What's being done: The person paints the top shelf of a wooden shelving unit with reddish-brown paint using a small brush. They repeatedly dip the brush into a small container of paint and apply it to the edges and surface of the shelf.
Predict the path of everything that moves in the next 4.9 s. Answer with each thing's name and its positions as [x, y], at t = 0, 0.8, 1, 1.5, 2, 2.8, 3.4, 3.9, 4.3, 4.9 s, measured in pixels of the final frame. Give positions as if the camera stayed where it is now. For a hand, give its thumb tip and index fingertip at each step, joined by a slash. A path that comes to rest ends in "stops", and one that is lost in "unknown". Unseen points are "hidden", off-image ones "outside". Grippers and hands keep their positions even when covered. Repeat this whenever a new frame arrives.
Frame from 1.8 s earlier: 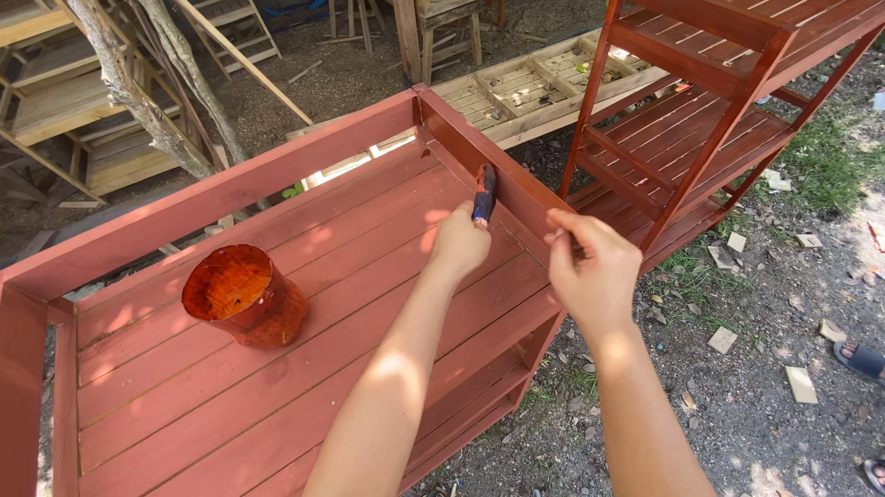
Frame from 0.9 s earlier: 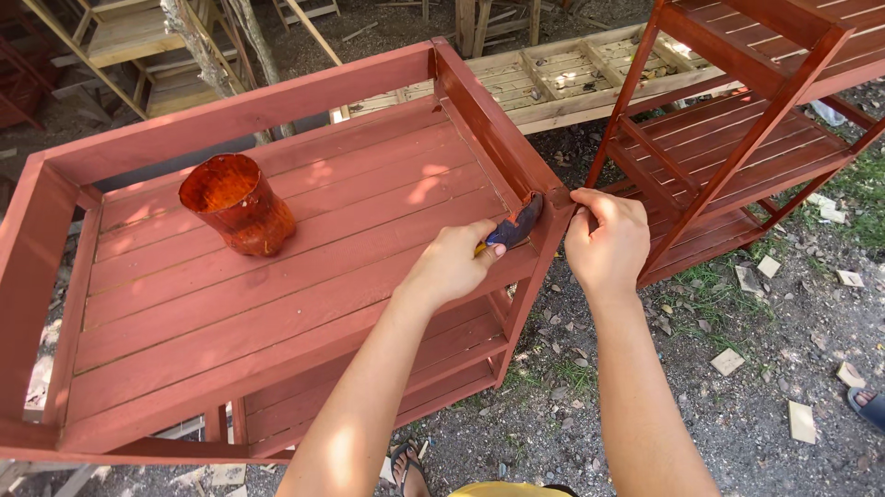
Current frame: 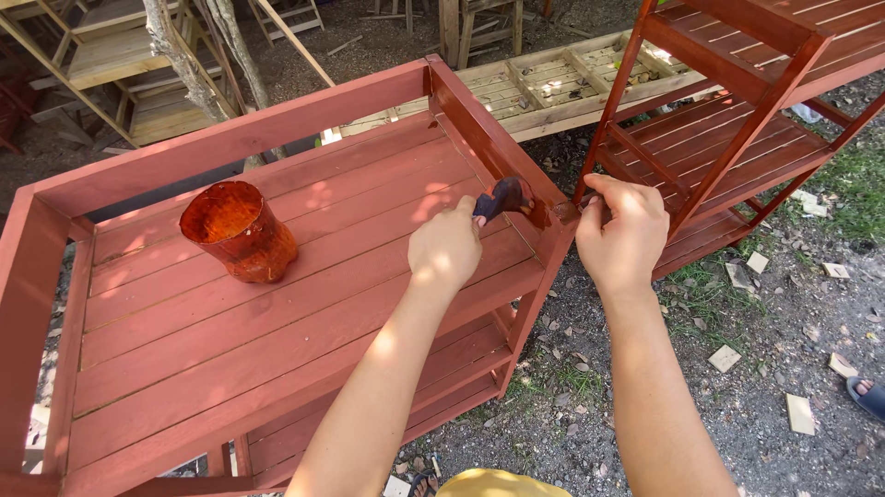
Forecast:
paintbrush with blue, yellow and black handle: [485, 208] [440, 148] [446, 159] [491, 195] [513, 236] [463, 171] [441, 135] [443, 143] [478, 182] [514, 237]
left hand: [477, 220]/[467, 215] [439, 154]/[429, 156] [445, 170]/[434, 168] [486, 209]/[474, 205] [509, 250]/[497, 234] [461, 173]/[453, 166] [435, 140]/[426, 139] [444, 160]/[431, 153] [475, 192]/[467, 195] [508, 246]/[497, 242]
right hand: [596, 200]/[588, 181] [547, 183]/[544, 150] [549, 188]/[546, 157] [569, 203]/[562, 172] [582, 214]/[569, 184] [561, 190]/[549, 159] [533, 175]/[525, 145] [538, 179]/[529, 149] [548, 187]/[535, 158] [592, 214]/[576, 183]

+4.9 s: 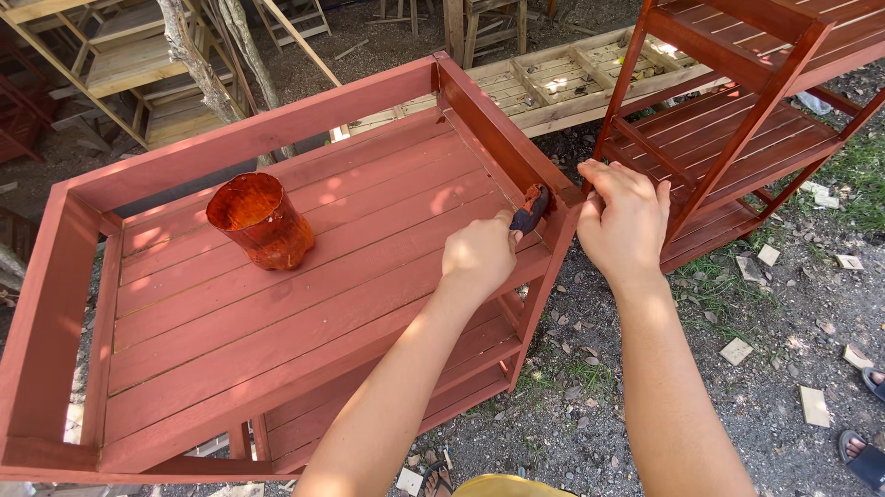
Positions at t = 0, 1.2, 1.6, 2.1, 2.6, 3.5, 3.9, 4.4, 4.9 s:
paintbrush with blue, yellow and black handle: [521, 224] [501, 180] [507, 232] [514, 252] [548, 265] [546, 253] [563, 252] [556, 268] [541, 283]
left hand: [515, 233]/[504, 230] [486, 206]/[480, 181] [505, 241]/[489, 245] [510, 270]/[498, 237] [487, 241]/[464, 206] [502, 254]/[473, 206] [493, 255]/[474, 210] [497, 257]/[477, 212] [500, 257]/[480, 214]
right hand: [596, 199]/[581, 169] [598, 211]/[582, 186] [534, 259]/[529, 210] [512, 261]/[511, 215] [536, 253]/[533, 220] [533, 243]/[536, 206] [549, 240]/[561, 207] [542, 259]/[546, 228] [544, 283]/[521, 244]

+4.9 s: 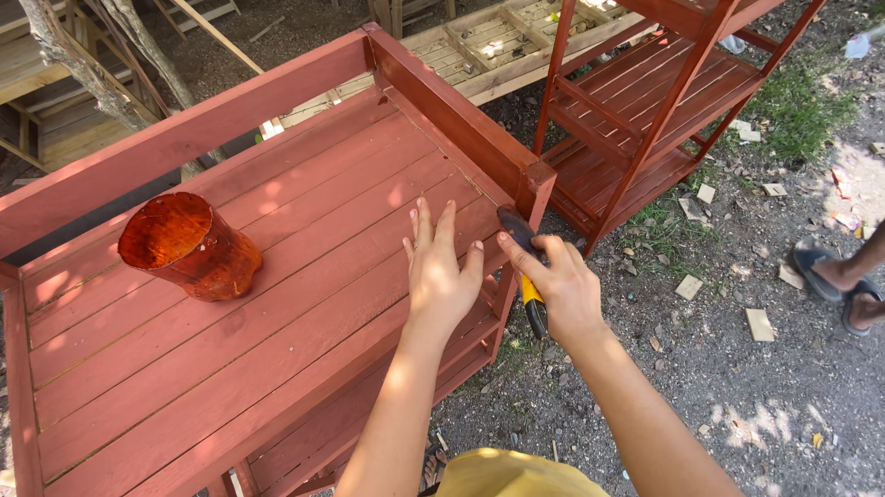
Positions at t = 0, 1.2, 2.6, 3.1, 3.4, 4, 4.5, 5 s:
paintbrush with blue, yellow and black handle: [526, 269] [533, 293] [508, 272] [505, 277] [562, 243] [633, 176] [650, 180] [556, 259]
left hand: [476, 246]/[448, 202] [462, 243]/[435, 199] [446, 246]/[423, 207] [450, 255]/[426, 213] [466, 254]/[443, 213] [470, 246]/[447, 202] [487, 251]/[463, 204] [463, 252]/[439, 209]
right hand: [528, 268]/[500, 231] [538, 293]/[508, 253] [513, 277]/[491, 241] [506, 278]/[488, 245] [540, 242]/[546, 204] [606, 166]/[621, 147] [616, 175]/[645, 143] [534, 248]/[553, 213]

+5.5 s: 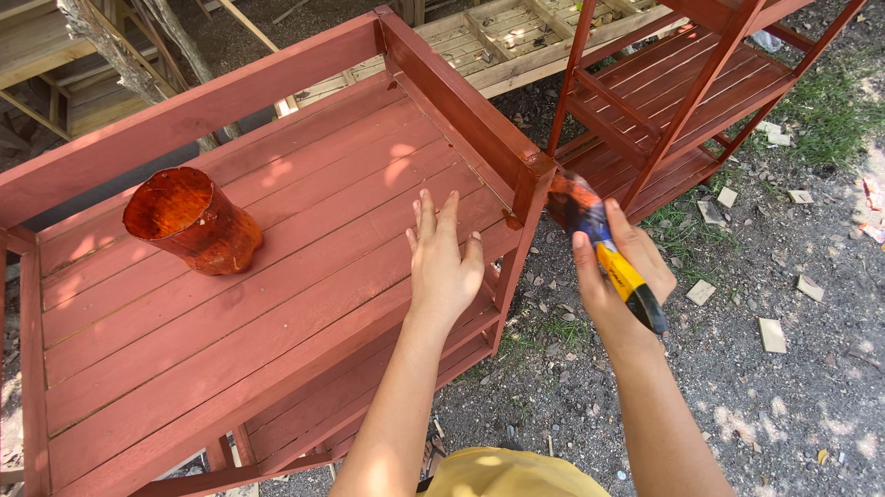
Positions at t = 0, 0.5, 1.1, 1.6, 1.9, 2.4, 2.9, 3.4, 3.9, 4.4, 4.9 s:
paintbrush with blue, yellow and black handle: [606, 251] [632, 234] [534, 249] [470, 255] [435, 252] [460, 214] [464, 203] [431, 167] [460, 190] [467, 203] [428, 160]
left hand: [472, 238]/[450, 194] [488, 241]/[465, 194] [448, 232]/[419, 187] [415, 230]/[392, 187] [390, 224]/[371, 178] [385, 218]/[371, 168] [369, 221]/[360, 177] [351, 198]/[338, 154] [364, 175]/[352, 135] [362, 186]/[352, 146] [356, 169]/[344, 130]
right hand: [580, 235]/[612, 202] [601, 234]/[624, 193] [508, 246]/[515, 210] [460, 247]/[443, 219] [443, 254]/[416, 219] [464, 218]/[466, 184] [465, 214]/[473, 175] [432, 173]/[430, 142] [462, 203]/[472, 167] [467, 216]/[472, 178] [431, 162]/[431, 133]

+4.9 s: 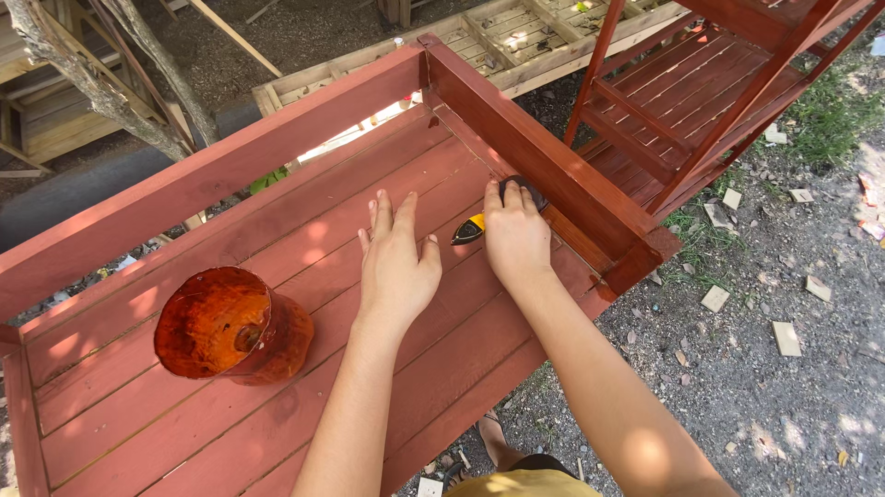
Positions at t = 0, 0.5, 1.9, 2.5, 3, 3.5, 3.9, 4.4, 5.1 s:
paintbrush with blue, yellow and black handle: [495, 213] [451, 170] [406, 126] [410, 130] [417, 129] [415, 128] [416, 133] [418, 156] [460, 146]
left hand: [428, 240]/[408, 192] [403, 215]/[380, 173] [385, 214]/[361, 177] [386, 218]/[363, 181] [402, 212]/[380, 174] [409, 217]/[387, 182] [400, 197]/[363, 161] [407, 175]/[408, 176] [421, 167]/[431, 167]
right hand: [499, 215]/[499, 182] [459, 166]/[455, 139] [411, 129]/[396, 106] [414, 142]/[404, 103] [421, 127]/[413, 114] [420, 127]/[416, 120] [422, 138]/[412, 129] [439, 163]/[412, 142] [456, 146]/[454, 142]

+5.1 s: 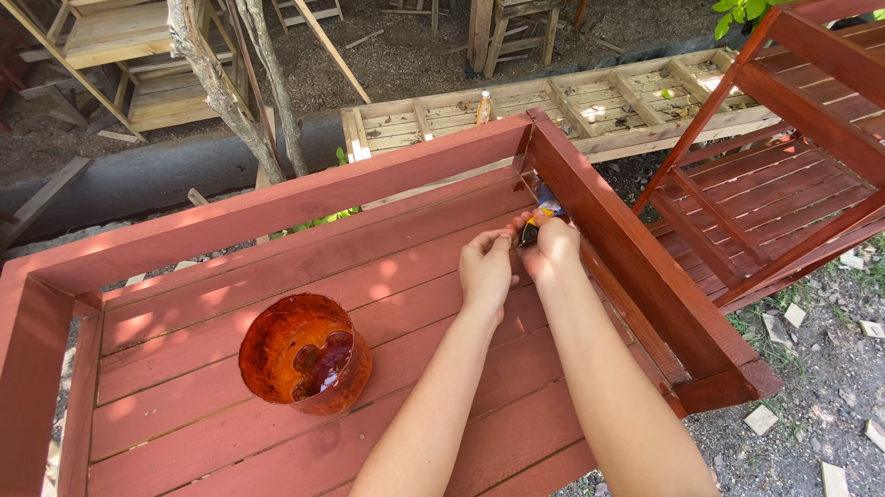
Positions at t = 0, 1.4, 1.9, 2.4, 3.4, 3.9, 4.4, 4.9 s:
paintbrush with blue, yellow and black handle: [541, 217] [518, 196] [525, 204] [519, 229] [556, 240] [613, 326] [622, 346] [599, 312]
left hand: [505, 234]/[514, 236] [466, 255]/[466, 243] [478, 262]/[478, 250] [475, 258]/[474, 244] [499, 267]/[502, 256] [533, 317]/[531, 308] [591, 349]/[597, 359] [560, 306]/[577, 310]
right hand: [537, 216]/[536, 212] [500, 199]/[502, 201] [517, 204]/[516, 206] [530, 232]/[518, 238] [550, 260]/[552, 256] [614, 359]/[628, 351] [618, 373]/[632, 353] [588, 333]/[602, 310]

